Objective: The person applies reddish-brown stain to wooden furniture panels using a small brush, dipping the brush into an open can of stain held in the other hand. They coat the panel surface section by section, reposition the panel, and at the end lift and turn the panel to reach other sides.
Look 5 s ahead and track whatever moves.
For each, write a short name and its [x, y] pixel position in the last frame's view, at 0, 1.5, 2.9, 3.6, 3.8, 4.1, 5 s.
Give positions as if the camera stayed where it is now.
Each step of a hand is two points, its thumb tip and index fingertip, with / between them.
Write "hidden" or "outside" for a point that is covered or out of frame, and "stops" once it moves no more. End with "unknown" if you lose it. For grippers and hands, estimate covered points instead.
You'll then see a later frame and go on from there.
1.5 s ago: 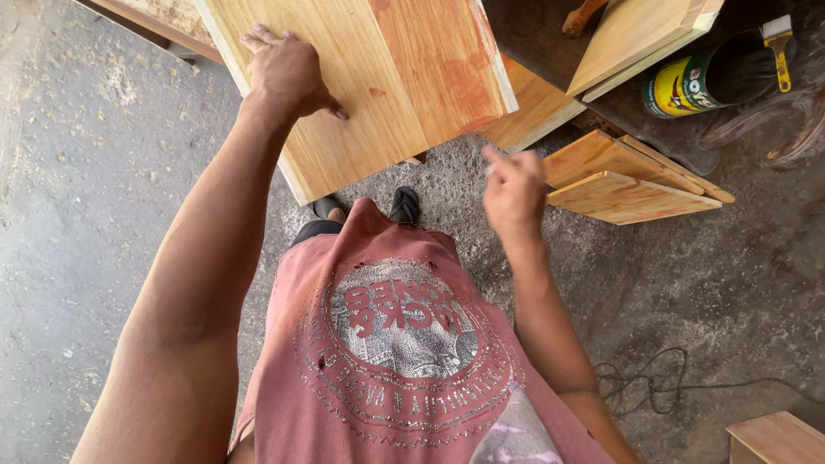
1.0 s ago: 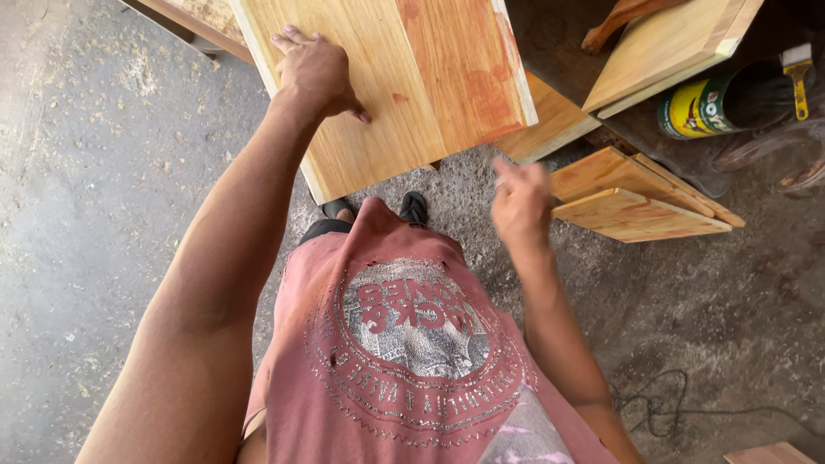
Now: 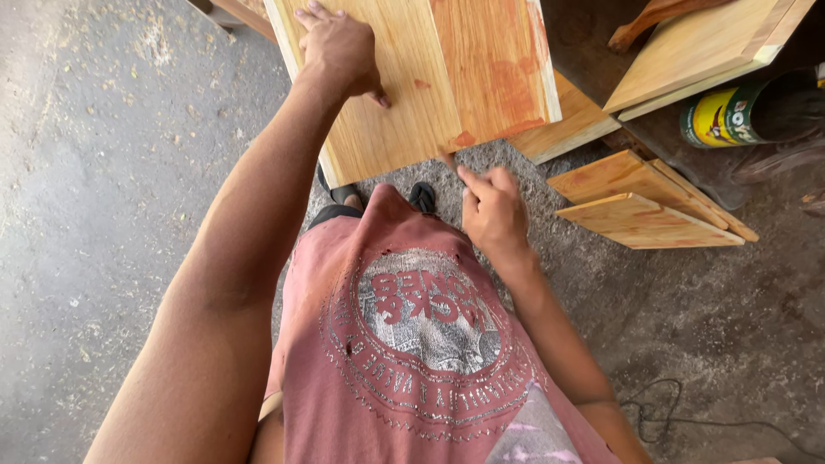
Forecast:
two-tone wooden panel: [415, 49] [415, 49] [415, 49] [425, 38] [414, 30] [396, 8] outside
small knife-like applicator: [456, 168] [439, 147] [458, 120] [358, 195] [375, 207] [448, 190] outside
left hand: [383, 111]/[336, 13] [391, 100]/[343, 15] [250, 92]/[239, 56] outside [290, 3]/outside [240, 38]/[231, 16] outside
right hand: [474, 189]/[470, 167] [444, 180]/[443, 157] [447, 151]/[451, 132] [346, 206]/[345, 207] [367, 210]/[364, 205] [434, 195]/[432, 194] outside

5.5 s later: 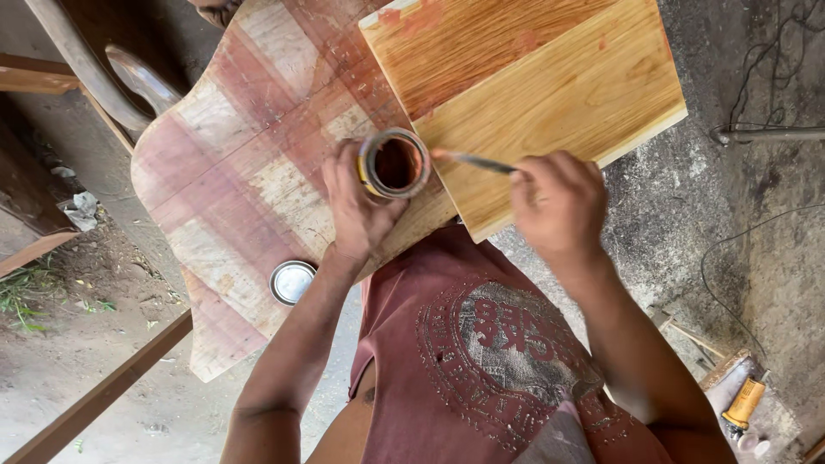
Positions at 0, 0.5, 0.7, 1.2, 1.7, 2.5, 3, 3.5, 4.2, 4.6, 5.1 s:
small knife-like applicator: [485, 164] [510, 142] [527, 139] [510, 135] [510, 122] [518, 92] [445, 133] [450, 155] [473, 183] [473, 195] [479, 194]
open can of reddish-brown stain: [391, 165] [369, 135] [370, 134] [371, 133] [372, 133] [374, 132] [373, 131] [373, 129] [373, 130] [369, 132] [364, 129]
left hand: [405, 188]/[359, 139] [397, 159]/[344, 113] [398, 158]/[344, 112] [399, 157]/[344, 111] [400, 159]/[340, 110] [401, 157]/[346, 110] [401, 157]/[342, 109] [404, 155]/[341, 108] [402, 155]/[340, 107] [399, 156]/[332, 109] [393, 155]/[334, 107]
right hand: [518, 174]/[519, 166] [522, 168]/[518, 146] [535, 167]/[531, 143] [517, 165]/[512, 141] [519, 148]/[513, 130] [519, 128]/[512, 107] [477, 149]/[466, 128] [481, 174]/[465, 157] [494, 197]/[482, 183] [495, 205]/[480, 195] [506, 196]/[493, 184]

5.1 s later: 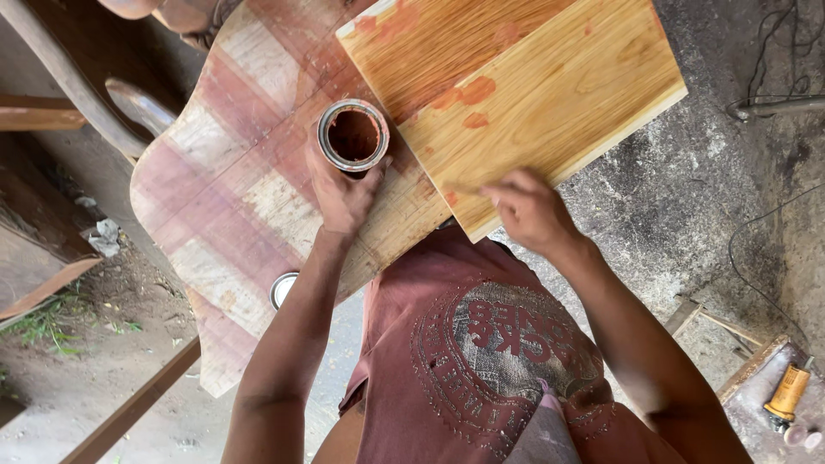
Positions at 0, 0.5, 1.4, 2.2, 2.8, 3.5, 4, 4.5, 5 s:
small knife-like applicator: [477, 192] [516, 86] [521, 69] [521, 97] [502, 72] [502, 77] [537, 62] [470, 122] [489, 91]
open can of reddish-brown stain: [353, 137] [352, 137] [355, 134] [348, 131] [318, 94] [318, 90] stops
left hand: [386, 160]/[322, 117] [387, 159]/[328, 116] [387, 157]/[328, 116] [386, 147]/[312, 108] [371, 95]/[296, 92] [369, 87]/[289, 91] [367, 93]/[291, 92] [369, 95]/[293, 92] [368, 90]/[287, 87]
right hand: [504, 192]/[491, 182] [531, 108]/[521, 83] [516, 101]/[509, 75] [528, 136]/[515, 105] [523, 91]/[513, 71] [532, 93]/[521, 71] [541, 98]/[530, 79] [509, 123]/[494, 103] [494, 130]/[480, 110]

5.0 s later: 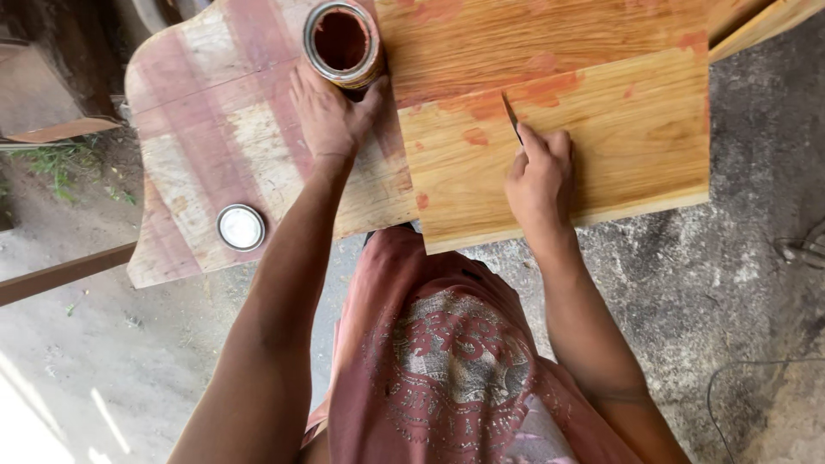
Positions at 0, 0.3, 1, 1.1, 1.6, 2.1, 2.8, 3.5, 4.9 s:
small knife-like applicator: [513, 119] [459, 127] [444, 135] [448, 109] [446, 150] [595, 108] [541, 109] [608, 86] [521, 200]
right hand: [503, 160]/[496, 134] [474, 165]/[466, 143] [468, 149]/[459, 134] [465, 143]/[457, 128] [467, 179]/[454, 162] [592, 137]/[586, 115] [583, 128]/[576, 105] [613, 113]/[610, 93] [544, 227]/[537, 199]

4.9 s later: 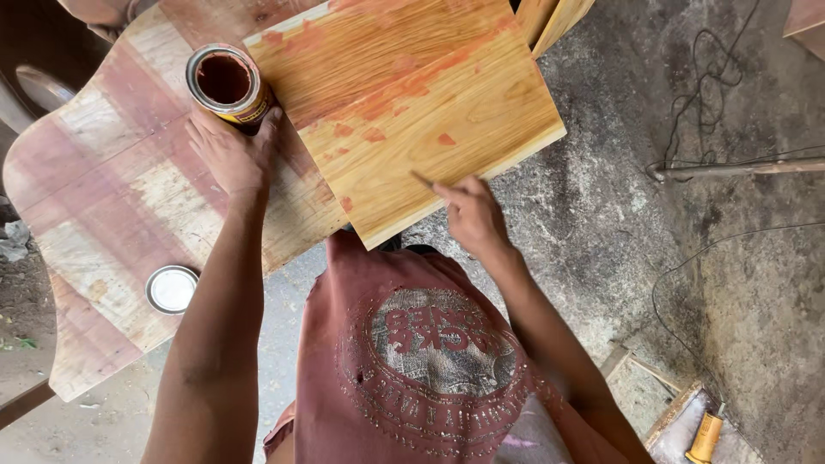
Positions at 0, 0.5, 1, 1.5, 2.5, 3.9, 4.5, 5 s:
small knife-like applicator: [429, 184] [475, 218] [471, 201] [378, 215] [461, 207] [462, 213] [457, 224] [493, 192]
open can of reddish-brown stain: [229, 85] [229, 84] [327, 181] [367, 215] [255, 190] [275, 202] stops
left hand: [284, 103]/[199, 83] [284, 105]/[188, 64] [348, 200]/[290, 155] [371, 238]/[340, 191] [296, 199]/[220, 179] [310, 222]/[249, 186] stops
right hand: [457, 200]/[442, 179] [485, 233]/[481, 217] [492, 215]/[480, 195] [392, 231]/[383, 211] [479, 219]/[468, 204] [468, 237]/[460, 220] [473, 236]/[465, 219] [488, 225]/[482, 206]

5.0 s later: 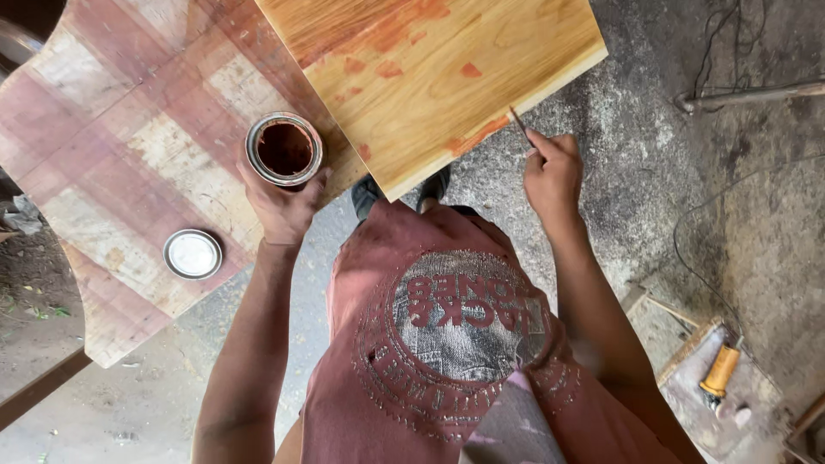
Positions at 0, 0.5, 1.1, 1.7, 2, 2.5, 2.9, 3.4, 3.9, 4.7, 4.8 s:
small knife-like applicator: [522, 126] [488, 159] [453, 178] [536, 120] [496, 152] [548, 105] [547, 100] [482, 146] [597, 62] outside [492, 41]
open can of reddish-brown stain: [285, 151] [289, 147] [290, 148] [282, 148] [285, 147] [283, 148] [280, 150] [273, 148] [314, 222] [387, 256] [382, 249]
left hand: [325, 170]/[253, 131] [328, 170]/[250, 131] [327, 168]/[254, 129] [324, 168]/[251, 131] [325, 167]/[252, 131] [325, 168]/[252, 132] [323, 168]/[253, 133] [314, 163]/[245, 137] [346, 209]/[280, 228] [419, 233]/[360, 265] [414, 226]/[354, 259]
right hand: [517, 164]/[511, 143] [507, 173]/[494, 154] [480, 190]/[463, 172] [526, 152]/[517, 134] [514, 161]/[506, 143] [540, 150]/[534, 130] [551, 126]/[548, 112] [513, 158]/[500, 139] [599, 70]/[594, 53] [521, 2]/outside [522, 38]/[506, 29]

